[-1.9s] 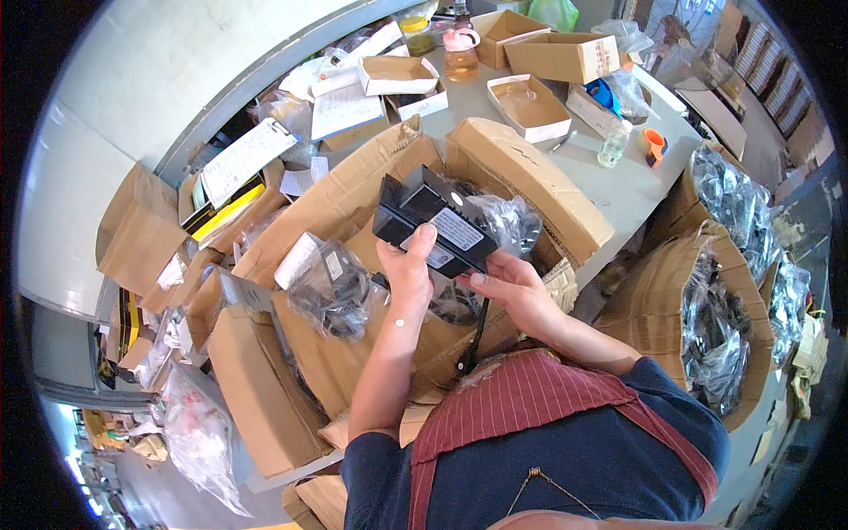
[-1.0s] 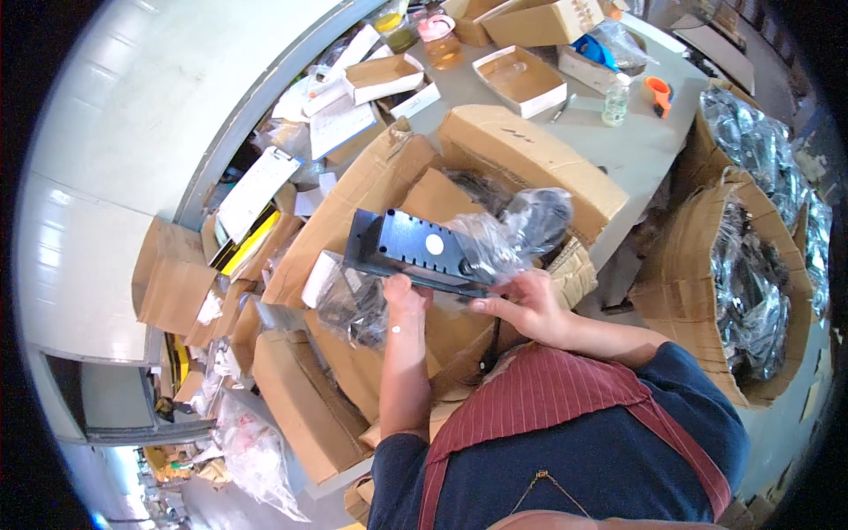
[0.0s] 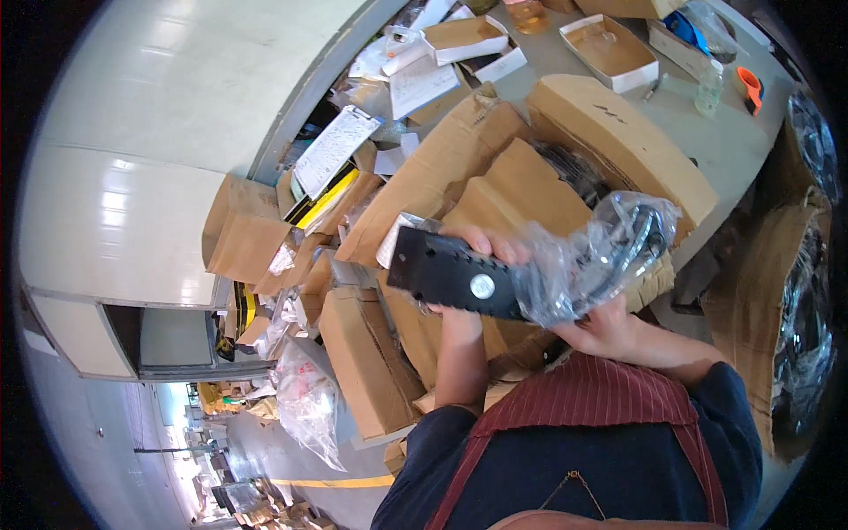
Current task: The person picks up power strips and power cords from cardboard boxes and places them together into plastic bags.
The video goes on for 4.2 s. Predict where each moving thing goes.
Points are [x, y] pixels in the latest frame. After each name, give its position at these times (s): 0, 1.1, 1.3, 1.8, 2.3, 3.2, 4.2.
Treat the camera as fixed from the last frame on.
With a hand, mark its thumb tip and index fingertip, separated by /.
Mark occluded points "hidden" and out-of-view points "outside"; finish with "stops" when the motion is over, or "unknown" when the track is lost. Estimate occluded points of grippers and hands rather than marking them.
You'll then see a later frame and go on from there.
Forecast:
black power strip with bagged cord: [464, 278] [465, 237] [466, 235] [510, 201] [520, 202] [522, 217] [551, 228]
black power strip with bagged cord: hidden hidden hidden [485, 228] [493, 225] [489, 221] [517, 245]
small round white sticker: hidden [457, 291] [454, 288] [458, 289] [464, 287] [462, 289] [472, 301]
left hand: [439, 305]/[472, 250] [419, 251]/[470, 203] [419, 244]/[466, 199] [463, 203]/[490, 175] [476, 189]/[505, 172] [463, 190]/[507, 190] [517, 225]/[541, 195]
right hand: [547, 318]/[546, 287] [543, 287]/[538, 271] [543, 288]/[541, 272] [565, 259]/[561, 239] [596, 238]/[582, 221] [596, 245]/[582, 228] [590, 270]/[590, 248]

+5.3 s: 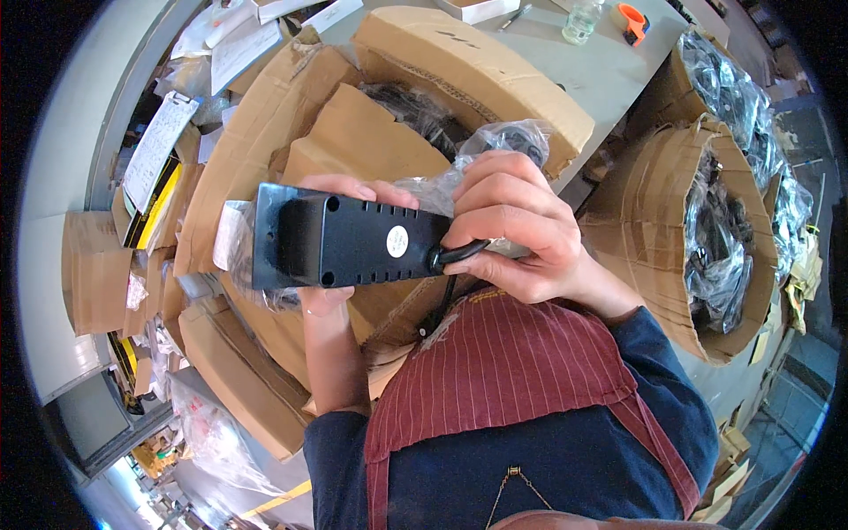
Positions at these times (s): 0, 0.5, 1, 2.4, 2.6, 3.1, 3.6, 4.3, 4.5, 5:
black power strip with bagged cord: [371, 240] [373, 217] [425, 155] [438, 137] [439, 129] [444, 122] [458, 102] [467, 187] [429, 113] [429, 113]
black power strip with bagged cord: hidden hidden [312, 198] [395, 149] [411, 145] [410, 141] [398, 120] [425, 143] [476, 156] [505, 156]
small round white sticker: hidden [322, 304] [297, 295] [349, 263] [359, 270] [351, 288] [359, 302] [336, 312] [343, 317] [357, 310]
left hand: [354, 302]/[357, 184] [364, 270]/[355, 169] [214, 213]/[304, 132] [392, 178]/[377, 180] [409, 176]/[389, 171] [402, 182]/[400, 165] [408, 176]/[397, 160] [363, 189]/[333, 193] [396, 205]/[368, 192] [440, 200]/[426, 180]
right hand: [458, 266]/[460, 234] [451, 254]/[458, 217] [485, 169]/[485, 158] [481, 138]/[478, 128] [478, 141]/[478, 130] [477, 140]/[482, 130] [471, 143]/[491, 117] [467, 149]/[449, 152] [484, 194]/[455, 144] [481, 217]/[467, 154]

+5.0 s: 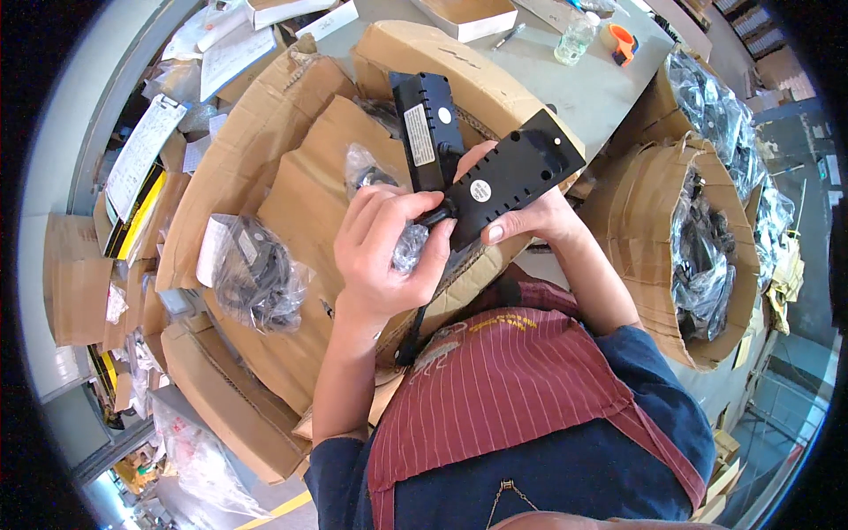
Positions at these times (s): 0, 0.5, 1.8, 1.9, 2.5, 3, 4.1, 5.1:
black power strip with bagged cord: [428, 129] [428, 129] [428, 129] [428, 129] [428, 129] [443, 158] [428, 167] [436, 160]
black power strip with bagged cord: [509, 179] [505, 179] [497, 170] [496, 169] [504, 182] [374, 177] [337, 238] [337, 238]
small round white sticker: [359, 337] [370, 330] hidden hidden hidden [331, 315] [359, 322] [379, 335]
left hand: [442, 222]/[431, 202] [433, 221]/[419, 210] [434, 226]/[427, 220] [433, 227]/[428, 222] [440, 221]/[430, 224] [316, 172]/[312, 169] [431, 195]/[406, 161] [470, 214]/[396, 129]
right hand: [485, 240]/[467, 175] [475, 240]/[465, 167] [481, 232]/[465, 177] [480, 232]/[466, 178] [487, 233]/[473, 162] [487, 169]/[478, 130] [499, 202]/[496, 175] [471, 194]/[468, 176]

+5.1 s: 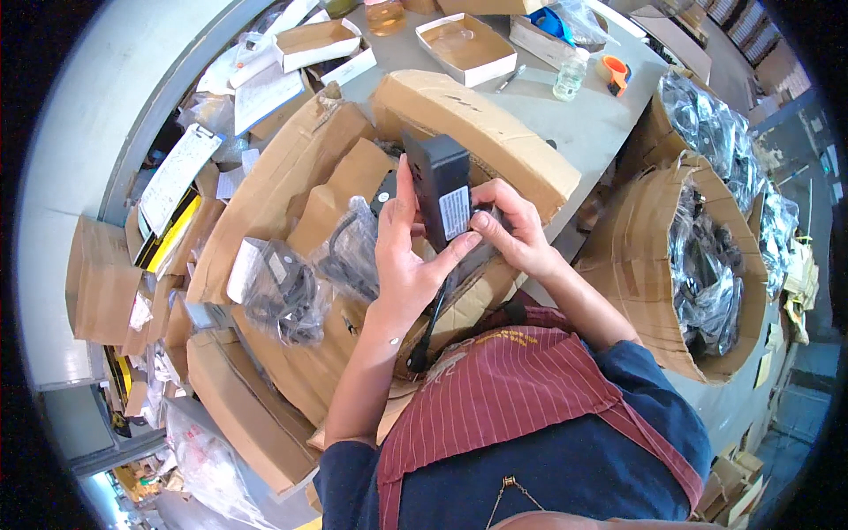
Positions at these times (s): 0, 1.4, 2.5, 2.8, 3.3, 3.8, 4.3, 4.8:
black power strip with bagged cord: [443, 192] [427, 185] [448, 200] [482, 172] [482, 178] [476, 183] [476, 194] [473, 196]
small round white sticker: [394, 341] [370, 330] [356, 321] [315, 312] [322, 318] [333, 304] stops
left hand: [473, 237]/[409, 166] [428, 202]/[409, 176] [419, 214]/[419, 184] [330, 188]/[355, 193] [365, 209]/[338, 164] [349, 184]/[356, 180] [340, 192]/[358, 165] [341, 204]/[351, 173]
right hand: [473, 220]/[471, 205] [499, 228]/[471, 189] [450, 168]/[417, 139] [510, 107]/[495, 90] [519, 118]/[503, 102] [503, 132]/[487, 116] [497, 139]/[481, 125] [492, 150]/[476, 130]

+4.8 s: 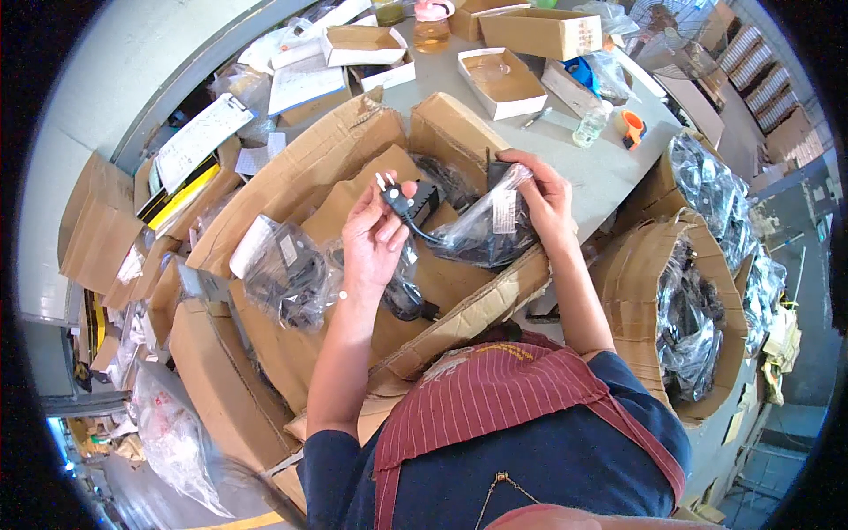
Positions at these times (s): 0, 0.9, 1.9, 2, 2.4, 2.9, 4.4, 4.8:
black power strip with bagged cord: [494, 217] [497, 216] [469, 186] [487, 198] [725, 279] [712, 330] hidden hidden
small round white sticker: [343, 294] [345, 301] [340, 330] [346, 340] [335, 320] [327, 301] hidden hidden
left hand: [376, 197]/[391, 172] [390, 194]/[419, 185] [368, 218]/[370, 201] [378, 224]/[386, 210] [359, 191]/[375, 185] [367, 189]/[381, 186] [331, 206]/[315, 197] [327, 208]/[313, 196]
right hand: [521, 179]/[510, 158] [559, 176]/[538, 183] [620, 137]/[594, 130] [655, 148]/[628, 140] [811, 241]/[801, 236] [768, 287]/[762, 283] [339, 311]/[321, 298] [325, 242]/[326, 234]

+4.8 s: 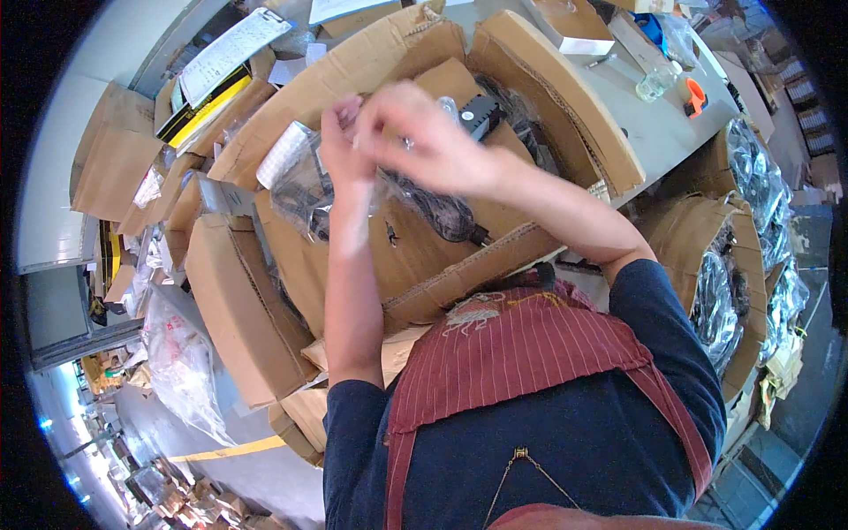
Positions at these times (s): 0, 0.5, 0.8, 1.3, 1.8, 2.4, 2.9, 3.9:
black power strip with bagged cord: [464, 139] [445, 146] [437, 132] [455, 163] [488, 200] [491, 199] [468, 177] [448, 169]
small round white sticker: hidden [417, 33] [425, 27] outside [472, 6] [471, 7] [453, 22] hidden
left hand: [367, 118]/[353, 105] [464, 240]/[479, 214] [433, 209]/[450, 188] [451, 158]/[436, 144] [492, 164]/[502, 173] [488, 175]/[505, 172] [458, 140]/[445, 138] [438, 124]/[424, 125]
right hand: [369, 148]/[371, 140] [431, 34]/[427, 40] [431, 29]/[430, 35] [470, 2]/[466, 5] [488, 4]/[481, 8] [482, 9]/[477, 13] [468, 24]/[464, 26] [437, 104]/[436, 94]

